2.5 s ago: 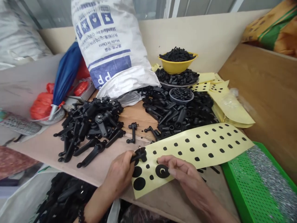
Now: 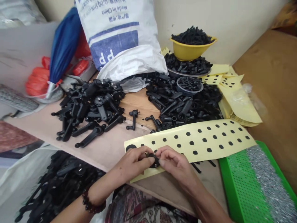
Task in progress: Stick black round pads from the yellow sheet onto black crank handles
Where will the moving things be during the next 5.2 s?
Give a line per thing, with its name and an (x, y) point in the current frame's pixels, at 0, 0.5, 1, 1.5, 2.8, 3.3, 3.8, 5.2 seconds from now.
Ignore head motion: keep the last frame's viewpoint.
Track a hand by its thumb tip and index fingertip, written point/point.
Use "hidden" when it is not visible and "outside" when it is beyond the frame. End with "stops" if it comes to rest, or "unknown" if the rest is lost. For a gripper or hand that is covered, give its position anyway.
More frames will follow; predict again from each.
yellow sheet with black dots: (193, 144) (193, 144) (193, 144) (191, 147) (196, 157) stops
black crank handle: (148, 159) (141, 162) (83, 179) hidden hidden hidden hidden hidden
black crank handle: (90, 137) (90, 137) (90, 137) (90, 137) (98, 138) (127, 149) (141, 164) (141, 162)
black round pad: (155, 161) (148, 164) (87, 181) hidden hidden hidden hidden hidden
black round pad: (135, 170) (135, 170) (135, 170) (135, 170) (136, 176) (150, 161) (156, 164) (151, 162)
left hand: (154, 159)/(155, 159) (149, 160)/(147, 159) (89, 182)/(92, 170) (128, 177)/(135, 172) (95, 143)/(97, 131) (130, 154)/(126, 146) (135, 169)/(140, 169) (141, 168)/(152, 161)
right hand: (159, 161)/(163, 166) (165, 155)/(157, 151) (146, 169)/(142, 175) (144, 170)/(139, 174) (139, 172)/(147, 176) (156, 159)/(161, 165) (159, 163)/(161, 167) (157, 160)/(161, 165)

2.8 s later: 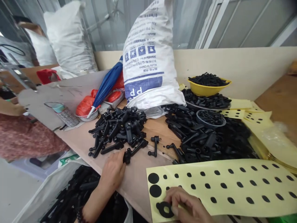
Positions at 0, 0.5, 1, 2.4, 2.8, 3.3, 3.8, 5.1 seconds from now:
black crank handle: (126, 157) (156, 174) (170, 195) (171, 194) (171, 195) (170, 195) (169, 195) (164, 196)
black round pad: (166, 209) (183, 194) (188, 201) (182, 195) (180, 196) (180, 196) (178, 196) (169, 194)
left hand: (123, 162)/(126, 149) (159, 180)/(154, 171) (164, 201)/(168, 202) (172, 201)/(182, 195) (171, 199)/(183, 197) (174, 198)/(183, 192) (176, 197)/(177, 191) (176, 204)/(170, 186)
right hand: (171, 204)/(178, 214) (191, 193)/(196, 202) (191, 200)/(193, 206) (190, 194)/(194, 203) (188, 195)/(192, 203) (187, 195)/(191, 203) (185, 197)/(191, 205) (175, 201)/(164, 179)

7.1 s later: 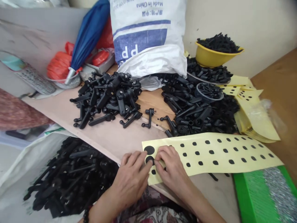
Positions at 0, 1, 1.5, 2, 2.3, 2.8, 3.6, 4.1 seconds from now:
black crank handle: (131, 119) (132, 116) (137, 127) (152, 158) (152, 160) (153, 162) (161, 159) (152, 164)
black round pad: (150, 160) (150, 169) (165, 159) (169, 156) (166, 157) (165, 158) (166, 164) (156, 164)
left hand: (148, 172)/(153, 162) (129, 131)/(136, 120) (139, 131)/(144, 124) (161, 152)/(166, 151) (161, 152)/(167, 154) (166, 155)/(172, 155) (165, 163)/(166, 162) (151, 167)/(151, 159)
right hand: (159, 159)/(156, 164) (156, 167)/(158, 171) (173, 156)/(176, 163) (179, 156)/(182, 162) (176, 157)/(179, 162) (173, 157)/(176, 162) (170, 163)/(173, 168) (159, 173)/(156, 158)

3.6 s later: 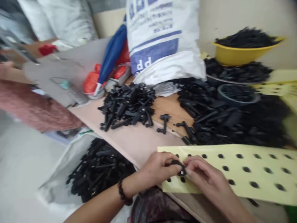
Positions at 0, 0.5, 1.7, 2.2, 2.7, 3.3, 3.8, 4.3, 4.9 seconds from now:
yellow sheet with black dots: (230, 171) (230, 171) hidden hidden (208, 157) (240, 163) stops
black crank handle: (176, 164) (165, 168) hidden hidden hidden hidden hidden hidden hidden
black crank handle: (165, 124) (165, 124) (165, 124) (165, 124) (165, 124) (161, 124) (168, 137) (174, 153) (175, 155)
black round pad: (182, 170) (170, 169) hidden hidden hidden hidden hidden hidden hidden
black round pad: (165, 154) (165, 154) hidden hidden (155, 160) (160, 163) (200, 154) (192, 153) (189, 155)
left hand: (179, 168)/(182, 168) (164, 169)/(164, 162) unknown
right hand: (185, 169)/(189, 175) (174, 178)/(170, 163) unknown

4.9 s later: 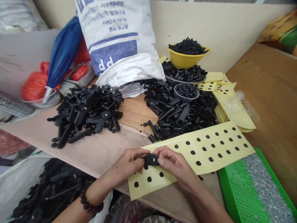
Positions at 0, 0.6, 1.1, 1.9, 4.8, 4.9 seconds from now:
yellow sheet with black dots: (194, 155) (194, 155) (194, 155) (194, 155) (179, 108) (186, 87)
left hand: (147, 162)/(155, 160) (147, 162)/(154, 160) (149, 160)/(154, 159) (145, 161)/(151, 154) unknown
right hand: (158, 159)/(162, 164) (157, 159)/(161, 164) (158, 160)/(162, 164) (156, 160)/(161, 164) (284, 99)/(261, 101) outside/(286, 75)

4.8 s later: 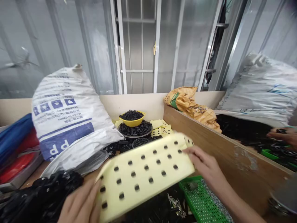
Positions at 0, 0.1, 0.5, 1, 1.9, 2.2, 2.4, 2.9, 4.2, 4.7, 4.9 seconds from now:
yellow sheet with black dots: (146, 173) (144, 153) (150, 82) (140, 105) (151, 118) stops
yellow sheet with plain back: (181, 150) (181, 150) (181, 150) (181, 150) (181, 150) (181, 150) (181, 150) (181, 150) (177, 148) (179, 152) (174, 162)
clear plastic wrapper: hidden hidden hidden hidden (173, 131) (178, 131) (180, 129) (183, 129) stops
right hand: (189, 155)/(184, 157) (187, 143)/(181, 141) (166, 97)/(169, 89) (148, 117)/(148, 116) (174, 125)/(175, 129) (180, 125)/(182, 128) (183, 123)/(186, 128) (188, 124)/(190, 129) (185, 129)/(188, 135) (187, 129)/(190, 135) (183, 133)/(187, 139)

